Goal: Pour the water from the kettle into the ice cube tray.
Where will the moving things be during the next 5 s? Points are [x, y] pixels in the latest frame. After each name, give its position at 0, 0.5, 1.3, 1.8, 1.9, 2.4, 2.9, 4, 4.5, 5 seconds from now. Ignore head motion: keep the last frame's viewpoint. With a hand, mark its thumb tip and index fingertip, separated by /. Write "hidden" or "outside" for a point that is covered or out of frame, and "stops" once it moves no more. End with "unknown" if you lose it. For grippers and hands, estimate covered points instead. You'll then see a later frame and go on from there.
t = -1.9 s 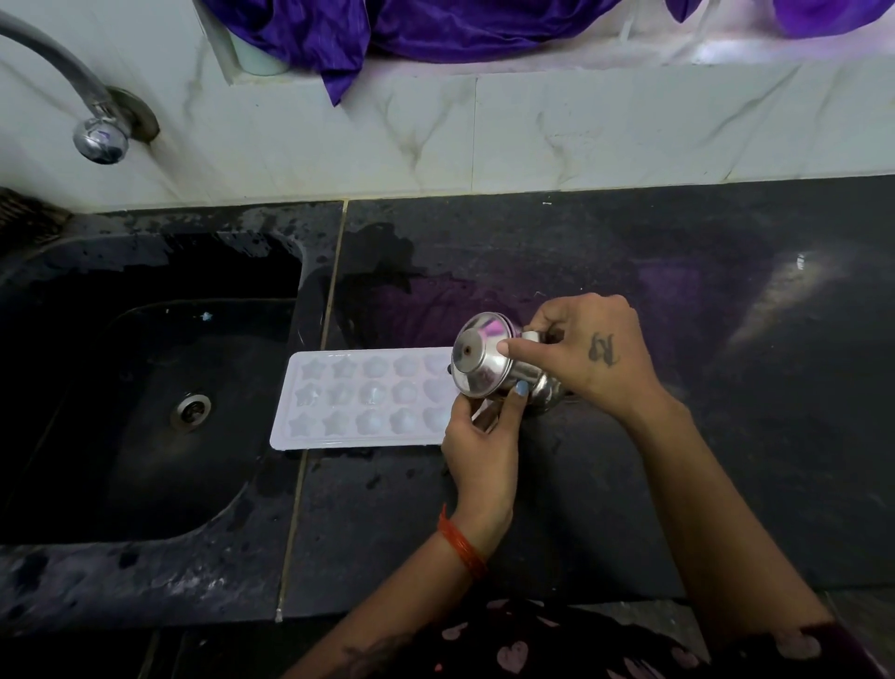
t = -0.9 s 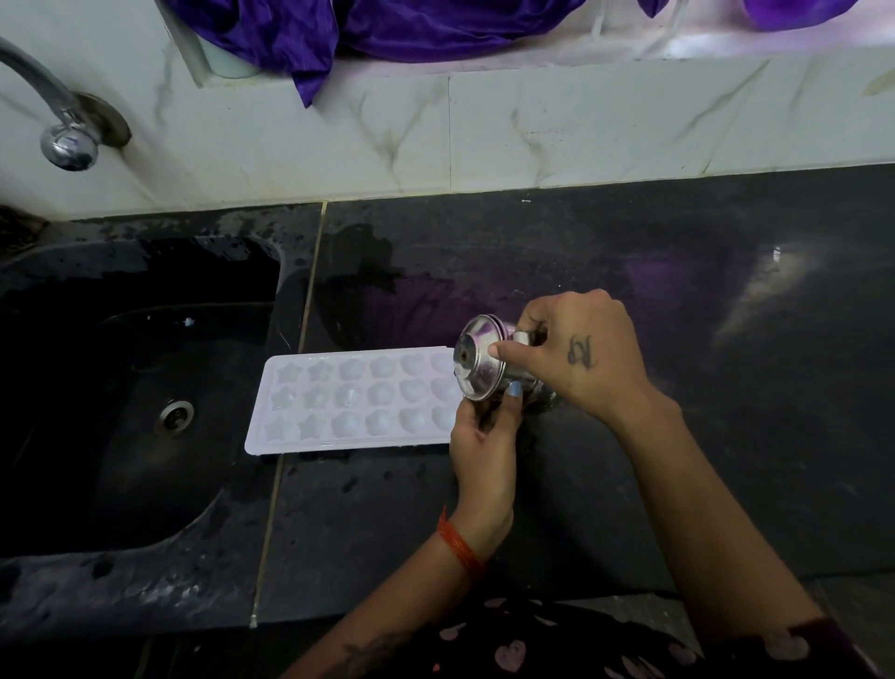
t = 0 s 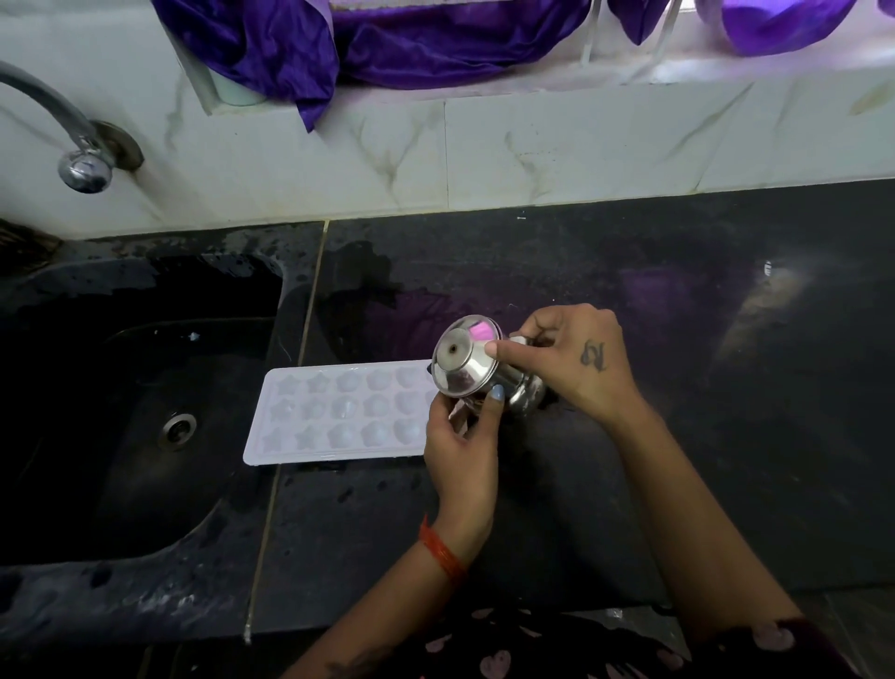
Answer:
small steel kettle: [484, 364] [394, 372] [306, 397] [301, 396] [306, 396] [336, 394] [341, 398] [373, 398] [378, 401] [398, 389]
left hand: [499, 387]/[477, 372] [412, 391]/[382, 376] [329, 401]/[325, 405] [322, 400]/[321, 401] [327, 402]/[319, 402] [361, 407]/[345, 409] [366, 414]/[359, 415] [394, 413]/[391, 415] [397, 419]/[396, 419] [418, 412]/[401, 409]
right hand: [480, 339]/[509, 350] [387, 345]/[418, 353] [268, 379]/[312, 377] [263, 378]/[306, 376] [272, 376]/[311, 372] [309, 371]/[341, 373] [302, 383]/[340, 378] [349, 379]/[383, 384] [340, 382]/[375, 383] [379, 368]/[412, 370]

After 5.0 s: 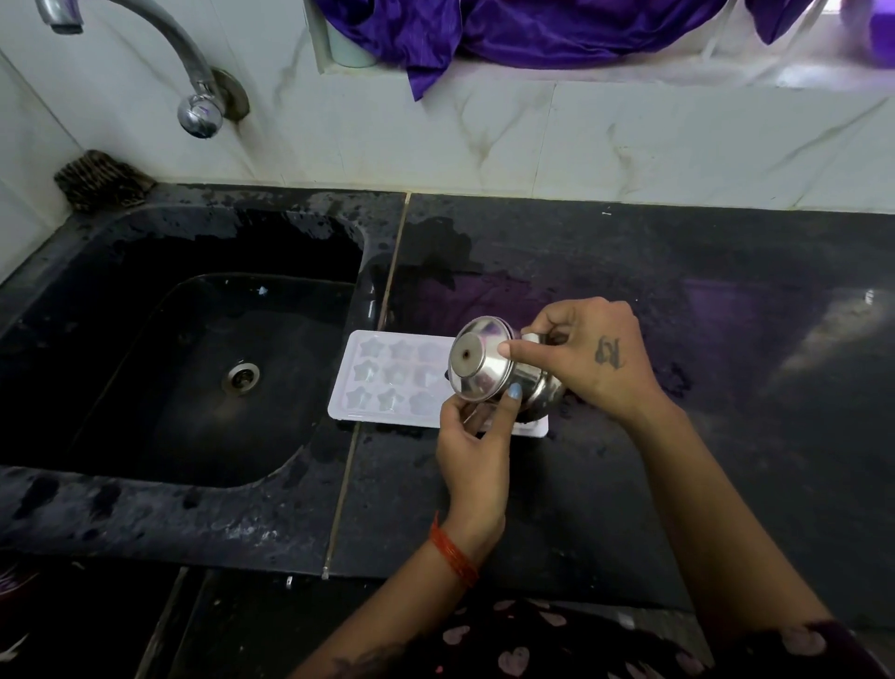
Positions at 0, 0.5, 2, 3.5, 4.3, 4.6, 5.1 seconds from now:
small steel kettle: [502, 365] [519, 376] [551, 382] [588, 389] [599, 390] [604, 382] [580, 336]
left hand: [517, 391]/[493, 385] [529, 402]/[522, 401] [556, 412]/[552, 401] [590, 420]/[585, 407] [601, 420]/[588, 407] [608, 411]/[590, 401] [583, 363]/[549, 342]
right hand: [494, 341]/[523, 348] [502, 352]/[535, 361] [536, 361]/[566, 364] [577, 367]/[607, 372] [595, 368]/[618, 369] [602, 356]/[628, 364] [589, 304]/[607, 310]

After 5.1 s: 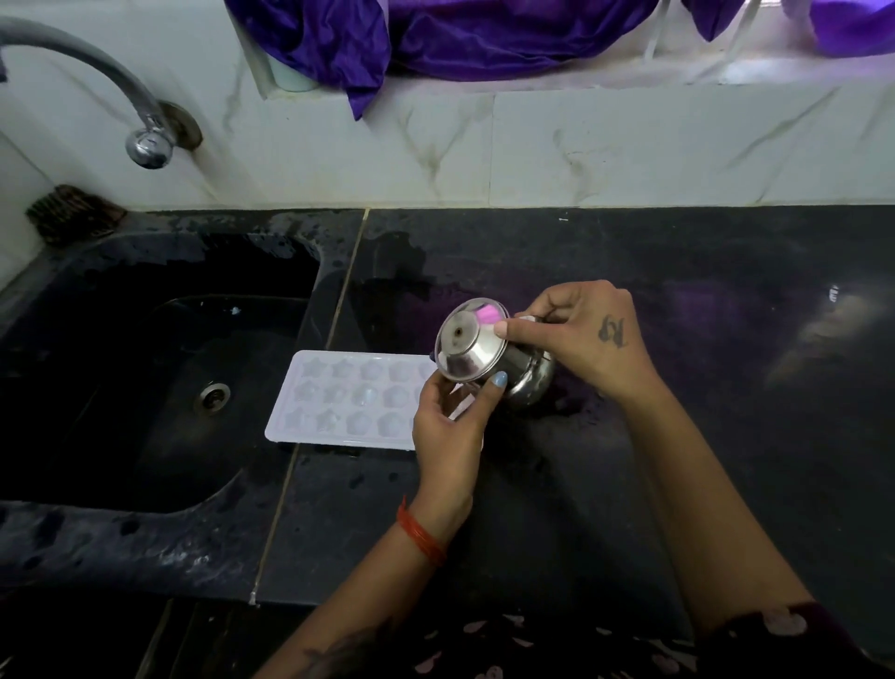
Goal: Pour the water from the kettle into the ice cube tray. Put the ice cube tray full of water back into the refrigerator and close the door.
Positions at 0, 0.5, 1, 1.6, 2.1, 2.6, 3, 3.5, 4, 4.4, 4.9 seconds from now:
small steel kettle: [492, 351] [405, 281] [374, 232] [378, 233] [376, 238] [376, 238] [376, 238] [376, 238] [376, 238] hidden hidden
white ice cube tray: [378, 400] [378, 400] [378, 400] [378, 400] [378, 400] [379, 401] [377, 401] [313, 397] [160, 516] outside outside
left hand: [499, 378]/[472, 357] [413, 301]/[379, 278] [382, 251]/[348, 232] [389, 246]/[352, 230] [312, 334]/[281, 310] [292, 394]/[294, 379] [288, 408]/[299, 390] [213, 431]/[221, 410] [32, 636]/[33, 604] outside unknown
right hand: [492, 320]/[515, 325] [416, 252]/[435, 262] [390, 213]/[402, 224] [402, 224]/[410, 229] [440, 329]/[464, 306] [460, 400]/[491, 380] [464, 413]/[472, 389] [408, 385]/[414, 355] [272, 446]/[262, 412] [48, 639]/[21, 604] outside

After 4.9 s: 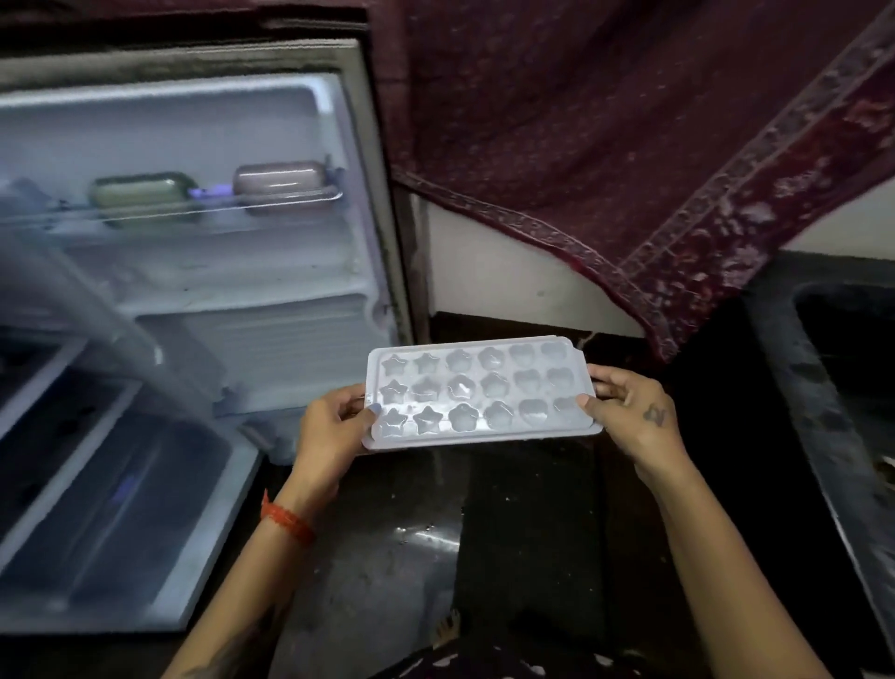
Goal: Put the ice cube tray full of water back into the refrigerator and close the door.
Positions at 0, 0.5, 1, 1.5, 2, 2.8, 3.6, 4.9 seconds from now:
white ice cube tray: [480, 391] [299, 385] [139, 410] outside outside outside outside outside
left hand: [375, 410]/[382, 393] [200, 447]/[198, 430] [26, 512]/[20, 495] outside outside outside outside outside
right hand: [575, 398]/[582, 364] [386, 353]/[378, 327] [218, 352]/[192, 337] [46, 346]/[36, 337] outside outside outside outside

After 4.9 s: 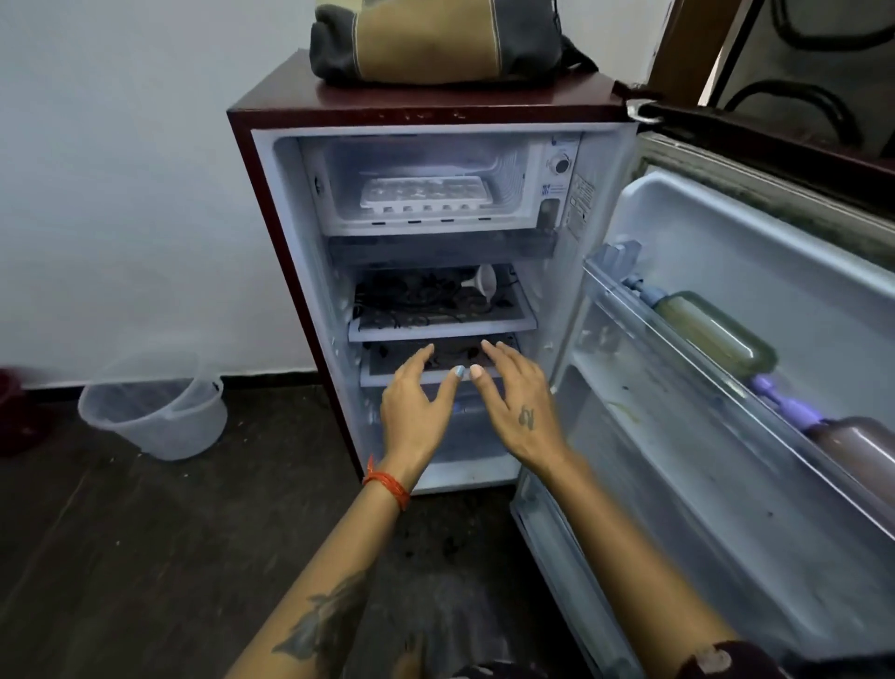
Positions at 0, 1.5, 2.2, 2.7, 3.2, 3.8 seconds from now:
maroon refrigerator door: [720, 399] [720, 399] outside outside [783, 573] [542, 486]
left hand: [458, 367]/[431, 343] outside/[721, 628] outside outside/[886, 641] outside/[666, 668] [475, 619]/[404, 547]
right hand: [475, 367]/[484, 339] outside/[855, 667] outside outside outside [540, 597]/[562, 537]

